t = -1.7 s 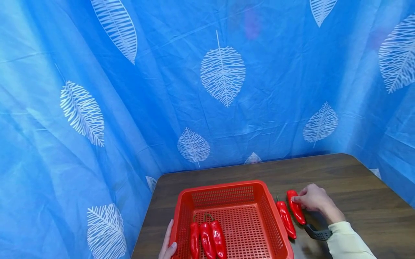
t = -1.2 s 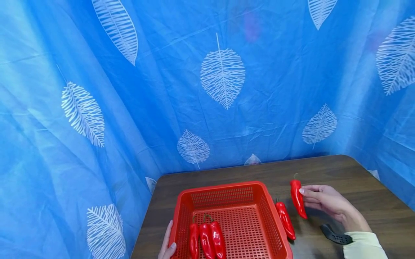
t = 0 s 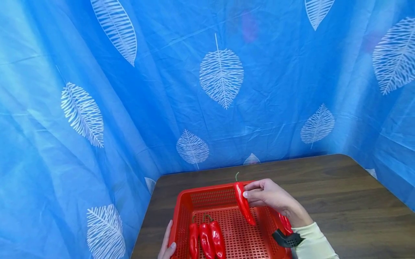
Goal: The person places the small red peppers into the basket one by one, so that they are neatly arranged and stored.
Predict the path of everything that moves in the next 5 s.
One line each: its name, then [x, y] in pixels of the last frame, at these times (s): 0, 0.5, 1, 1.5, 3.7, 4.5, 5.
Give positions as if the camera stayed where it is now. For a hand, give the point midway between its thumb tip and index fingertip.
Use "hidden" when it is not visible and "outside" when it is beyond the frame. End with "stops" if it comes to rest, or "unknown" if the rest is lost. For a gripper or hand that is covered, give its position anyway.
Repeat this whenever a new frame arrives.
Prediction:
small red pepper: [244, 204] [228, 221] [231, 234] [232, 240] stops
right hand: [245, 194] [228, 212] [231, 227] [231, 233] [297, 191] [310, 204] [296, 211]

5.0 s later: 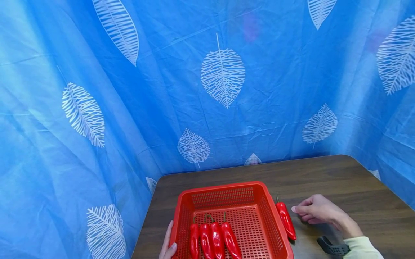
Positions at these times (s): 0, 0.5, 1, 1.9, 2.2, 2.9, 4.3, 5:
small red pepper: [286, 220] [286, 220] [286, 219] [308, 202] [303, 199] [280, 205] [243, 225] [246, 236]
right hand: [296, 211] [291, 215] [286, 215] [312, 195] [308, 190] [282, 194] [243, 219] [244, 229]

